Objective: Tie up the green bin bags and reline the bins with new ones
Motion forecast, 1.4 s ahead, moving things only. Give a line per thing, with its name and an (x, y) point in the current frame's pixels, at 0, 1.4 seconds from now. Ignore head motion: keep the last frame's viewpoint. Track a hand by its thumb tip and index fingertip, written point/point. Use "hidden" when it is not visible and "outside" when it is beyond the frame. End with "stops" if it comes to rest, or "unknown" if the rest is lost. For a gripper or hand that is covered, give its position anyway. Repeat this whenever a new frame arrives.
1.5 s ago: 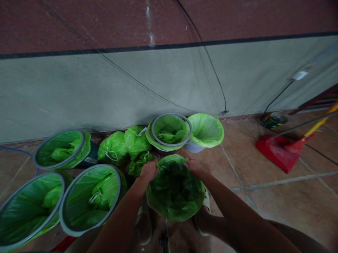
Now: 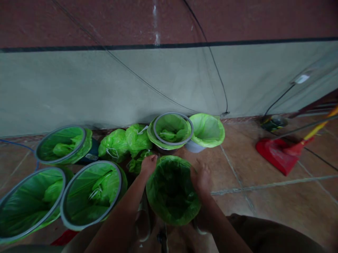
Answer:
grey bin rim ring: (173, 129) (172, 137)
left hand: (157, 156)/(158, 160) (138, 145)/(141, 149)
right hand: (191, 166)/(194, 161) (192, 150)/(193, 157)

